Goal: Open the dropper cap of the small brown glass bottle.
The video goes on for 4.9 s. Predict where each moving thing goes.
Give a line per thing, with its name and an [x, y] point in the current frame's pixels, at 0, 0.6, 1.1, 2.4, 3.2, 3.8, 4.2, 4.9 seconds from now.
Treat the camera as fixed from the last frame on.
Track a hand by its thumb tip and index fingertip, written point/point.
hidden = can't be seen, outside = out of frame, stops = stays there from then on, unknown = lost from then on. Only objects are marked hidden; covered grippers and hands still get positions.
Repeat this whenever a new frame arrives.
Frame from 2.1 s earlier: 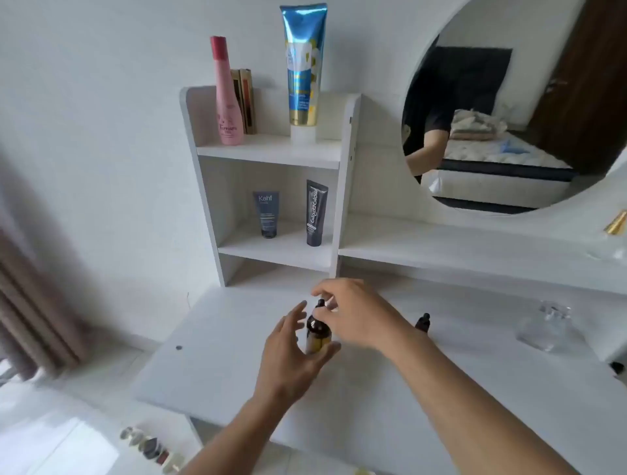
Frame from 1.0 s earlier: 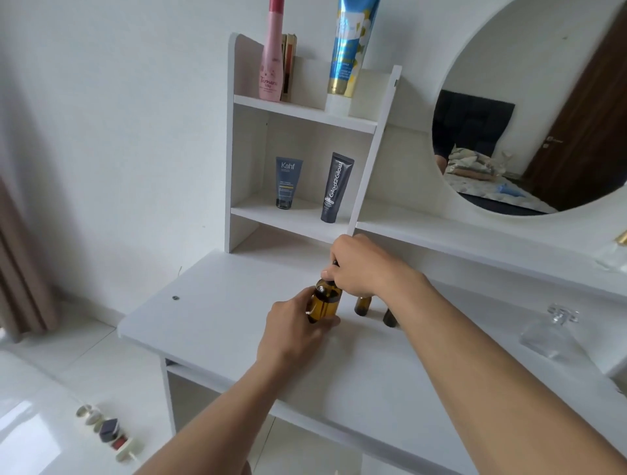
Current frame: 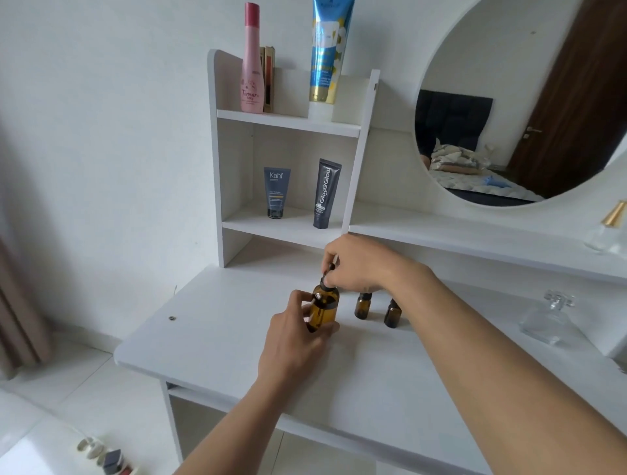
left hand: [338, 324]/[317, 304] [337, 324]/[319, 305] [336, 324]/[319, 303] [379, 321]/[362, 304] [364, 314]/[365, 313] [360, 319]/[366, 313] [359, 321]/[367, 310] [362, 315]/[367, 310]
right hand: [326, 277]/[334, 279] [322, 276]/[333, 277] [330, 271]/[322, 267] [373, 283]/[360, 272] [373, 291]/[369, 296] [375, 294]/[364, 296] [368, 294]/[368, 294] [378, 288]/[364, 292]

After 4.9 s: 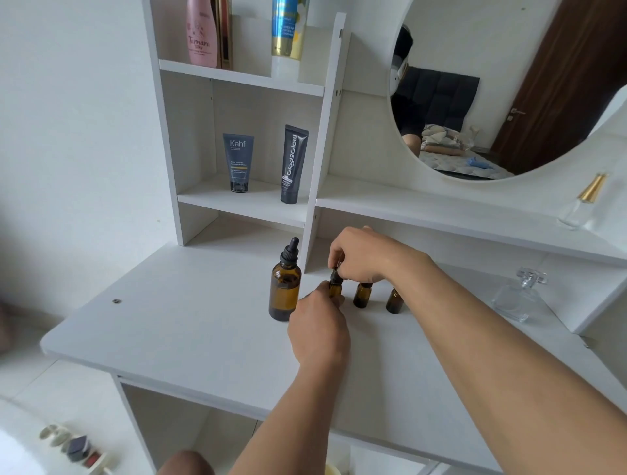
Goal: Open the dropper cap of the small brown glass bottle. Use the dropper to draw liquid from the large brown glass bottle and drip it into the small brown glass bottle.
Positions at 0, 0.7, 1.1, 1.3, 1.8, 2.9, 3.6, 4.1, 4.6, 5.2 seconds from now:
small black dropper cap: [337, 275] [361, 275] [371, 327] [366, 333] stops
large black-capped glass dropper: [290, 254] [290, 254] [290, 254] [290, 254] [290, 254] [290, 254] [289, 256] [289, 256] [296, 218] [356, 197]
left hand: [329, 295]/[334, 290] [333, 293]/[334, 295] [327, 300]/[332, 296] [327, 299]/[331, 296] [330, 299]/[332, 296] [297, 298]/[262, 280] [295, 299]/[284, 279] [296, 298]/[280, 275] stops
right hand: [345, 267]/[332, 270] [371, 273]/[378, 277] [371, 321]/[375, 317] [366, 330]/[372, 324] [365, 328]/[369, 327] [341, 263]/[349, 252] [289, 237]/[288, 249] [283, 238]/[287, 247] [295, 196]/[295, 208] [362, 177]/[359, 190]

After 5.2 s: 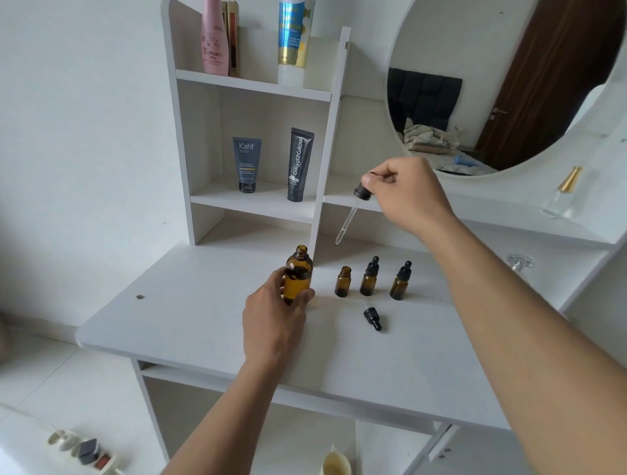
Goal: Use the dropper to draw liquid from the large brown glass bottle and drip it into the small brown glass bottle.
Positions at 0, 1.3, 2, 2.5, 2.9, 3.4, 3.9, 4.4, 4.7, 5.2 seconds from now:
large black-capped glass dropper: [362, 193] [354, 243] [361, 191] [325, 194] [304, 245] [303, 250] [304, 241] [335, 178] [363, 195] [363, 223]
right hand: [369, 174]/[366, 186] [353, 230]/[354, 239] [367, 172]/[365, 183] [327, 172]/[326, 182] [300, 230]/[301, 237] [301, 236]/[305, 245] [303, 225]/[306, 237] [340, 157]/[341, 174] [368, 176]/[370, 192] [366, 207]/[367, 219]

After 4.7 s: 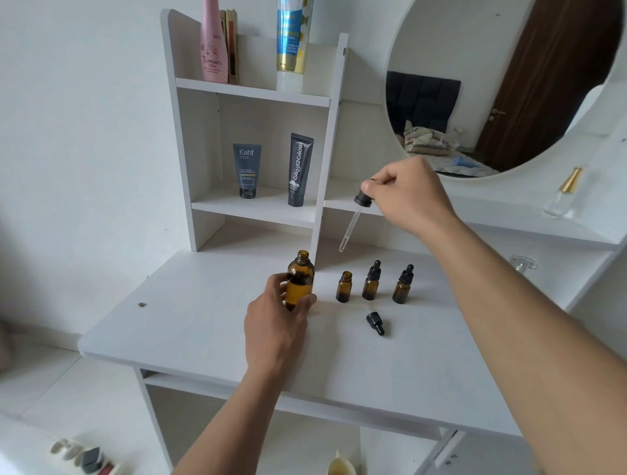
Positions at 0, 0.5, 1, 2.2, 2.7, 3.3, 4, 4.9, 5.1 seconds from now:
large black-capped glass dropper: [363, 199] [364, 227] [355, 245] [337, 192] [308, 235] [304, 253] [317, 214] [366, 225] [360, 234]
right hand: [368, 180]/[370, 196] [367, 211]/[368, 223] [356, 230]/[358, 240] [342, 171]/[342, 186] [309, 219]/[313, 230] [305, 239]/[314, 251] [321, 198]/[324, 211] [372, 209]/[371, 219] [364, 219]/[362, 229]

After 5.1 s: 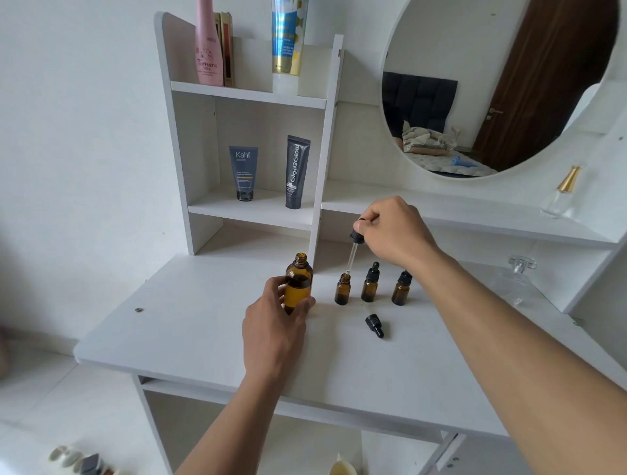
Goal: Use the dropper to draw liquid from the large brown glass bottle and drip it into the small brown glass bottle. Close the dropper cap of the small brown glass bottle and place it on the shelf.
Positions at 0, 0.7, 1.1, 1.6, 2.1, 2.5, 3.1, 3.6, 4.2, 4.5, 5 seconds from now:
small black dropper cap: [374, 324] [374, 324] [374, 324] [374, 324] [374, 324] [374, 324] [374, 324] [374, 324] [382, 321] [386, 319] [379, 261]
large black-capped glass dropper: [358, 236] [352, 245] [360, 217] [328, 200] [303, 250] [301, 258] stops
left hand: [309, 297]/[292, 279] [309, 297]/[293, 279] [309, 297]/[293, 278] [309, 297]/[293, 278] [310, 296]/[293, 278] [310, 296]/[293, 280] [311, 295]/[293, 279] [311, 298]/[289, 277] [346, 301]/[335, 282] [346, 295]/[334, 293] [342, 294]/[338, 292]
right hand: [362, 221]/[360, 231] [357, 231]/[362, 245] [365, 201]/[367, 215] [331, 180]/[333, 194] [305, 236]/[309, 246] [295, 244]/[313, 255] [290, 251]/[310, 253] [310, 239]/[334, 257] [368, 317]/[385, 321] [392, 320]/[402, 332] [377, 261]/[377, 252]

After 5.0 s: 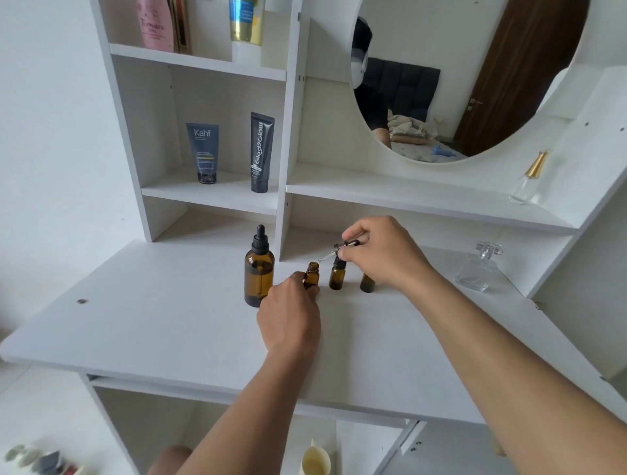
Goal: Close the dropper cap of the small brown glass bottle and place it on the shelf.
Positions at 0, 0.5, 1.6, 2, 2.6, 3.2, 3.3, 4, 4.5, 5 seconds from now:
small brown glass bottle: [311, 277] [312, 277] [312, 279] [312, 280] [312, 280] [312, 280] [312, 279] [314, 277] [328, 188] [312, 174]
small black dropper cap: [343, 247] [321, 252] [314, 264] [314, 264] [316, 262] [315, 262] [316, 261] [317, 256] [338, 160] [315, 147]
left hand: [307, 281]/[303, 279] [307, 282]/[303, 281] [305, 282]/[304, 282] [306, 281]/[305, 281] [306, 282]/[306, 284] [306, 281]/[308, 282] [306, 281]/[308, 285] [309, 283]/[301, 280] [313, 296]/[321, 294] [318, 291]/[320, 289]
right hand: [341, 247]/[341, 238] [324, 258]/[318, 248] [306, 262]/[328, 263] [312, 262]/[318, 259] [308, 262]/[326, 263] [318, 263]/[323, 263] [321, 265]/[324, 266] [321, 262]/[332, 262] [332, 174]/[342, 179] [312, 157]/[325, 166]

